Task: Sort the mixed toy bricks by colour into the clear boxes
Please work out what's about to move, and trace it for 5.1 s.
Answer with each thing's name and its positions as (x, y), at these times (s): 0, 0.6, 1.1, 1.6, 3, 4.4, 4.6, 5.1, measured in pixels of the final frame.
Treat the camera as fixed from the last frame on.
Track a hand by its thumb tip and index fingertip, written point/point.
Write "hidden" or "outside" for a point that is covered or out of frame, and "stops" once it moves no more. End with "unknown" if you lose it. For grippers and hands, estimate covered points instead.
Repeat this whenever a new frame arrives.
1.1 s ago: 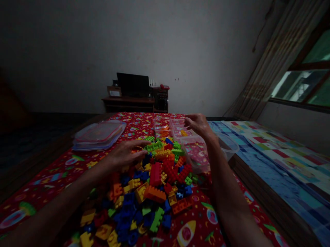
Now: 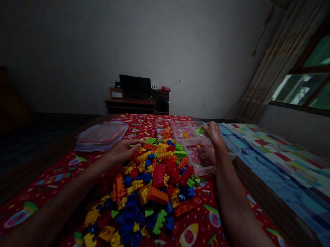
long red toy brick: (158, 175) (158, 175) (158, 175) (158, 175) (158, 175) (151, 154) (151, 151) (189, 134)
left hand: (146, 145)/(146, 147) (148, 158)/(150, 154) (146, 152)/(150, 142) (145, 152)/(150, 145) (155, 151)/(155, 144) (150, 155)/(156, 145) (149, 153)/(155, 141) (147, 152)/(151, 147)
right hand: (203, 125)/(204, 126) (166, 151)/(165, 149) (167, 144)/(162, 144) (165, 152)/(160, 147) (189, 137)/(191, 140) (154, 153)/(158, 158) (154, 152)/(150, 147) (191, 140)/(188, 139)

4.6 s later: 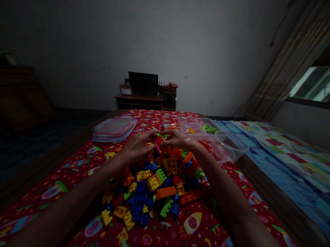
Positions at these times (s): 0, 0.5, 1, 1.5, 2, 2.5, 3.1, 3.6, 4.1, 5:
long red toy brick: (159, 143) (195, 130) (202, 146) hidden hidden hidden hidden hidden hidden hidden
yellow toy brick: hidden hidden hidden hidden hidden hidden hidden (165, 142) (170, 137) (186, 130)
left hand: (157, 146)/(162, 134) (155, 145)/(158, 140) (194, 221)/(204, 208) (178, 179)/(180, 175) (160, 148)/(164, 148) (152, 143)/(157, 132) (148, 135)/(150, 137) (145, 145)/(148, 143) (131, 140)/(139, 145) (131, 141)/(139, 140)
right hand: (161, 144)/(157, 140) (197, 135)/(194, 135) (190, 130)/(190, 132) (182, 135)/(184, 138) (178, 140)/(175, 137) (168, 149)/(164, 143) (163, 155)/(159, 153) (169, 154)/(162, 150) (173, 140)/(166, 137) (161, 136)/(160, 136)

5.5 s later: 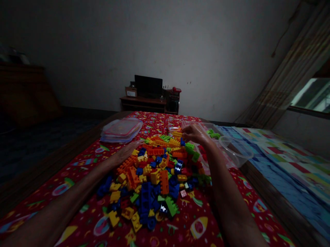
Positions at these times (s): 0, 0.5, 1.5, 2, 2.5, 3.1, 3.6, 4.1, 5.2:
long yellow toy brick: (177, 134) (192, 134) (192, 135) hidden hidden hidden hidden hidden hidden
yellow toy brick: hidden hidden (164, 142) (173, 135) (184, 134) (196, 132) (196, 132) hidden hidden
yellow toy brick: hidden hidden hidden hidden hidden (171, 141) (172, 138) (189, 130) (196, 133)
right hand: (183, 137)/(180, 137) (196, 128)/(196, 125) (166, 146)/(166, 145) (175, 140)/(175, 138) unknown

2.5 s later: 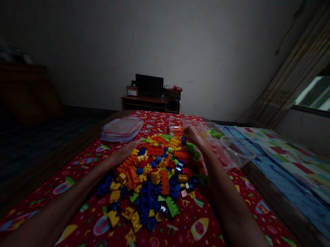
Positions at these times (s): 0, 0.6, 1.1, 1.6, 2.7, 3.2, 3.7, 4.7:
yellow toy brick: (184, 133) (197, 132) (197, 132) hidden hidden hidden hidden hidden
yellow toy brick: hidden (171, 141) (172, 137) (190, 130) (197, 132) hidden hidden hidden
yellow toy brick: hidden hidden hidden hidden (171, 137) (173, 136) (178, 132) (193, 132)

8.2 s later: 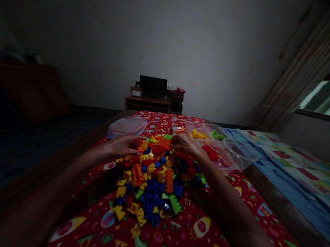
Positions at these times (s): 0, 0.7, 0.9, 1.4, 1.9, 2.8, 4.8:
right hand: (173, 146)/(172, 149) (166, 135)/(165, 140) (152, 150)/(153, 147) (162, 147)/(167, 149) (173, 143)/(169, 138) (179, 154)/(177, 150) (182, 125)/(181, 120)

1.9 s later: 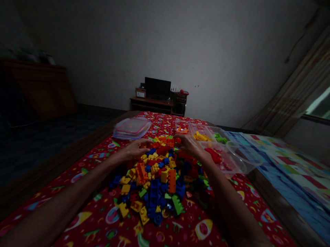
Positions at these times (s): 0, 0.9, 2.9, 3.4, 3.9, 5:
left hand: (151, 150)/(154, 145) (155, 149)/(152, 149) (154, 147)/(160, 142) (155, 146)/(159, 141) (161, 152)/(165, 139) (161, 151)/(166, 151)
right hand: (176, 144)/(173, 139) (182, 155)/(180, 151) (186, 126)/(184, 122) (182, 150)/(181, 152) (166, 153)/(163, 151) (186, 138)/(184, 141)

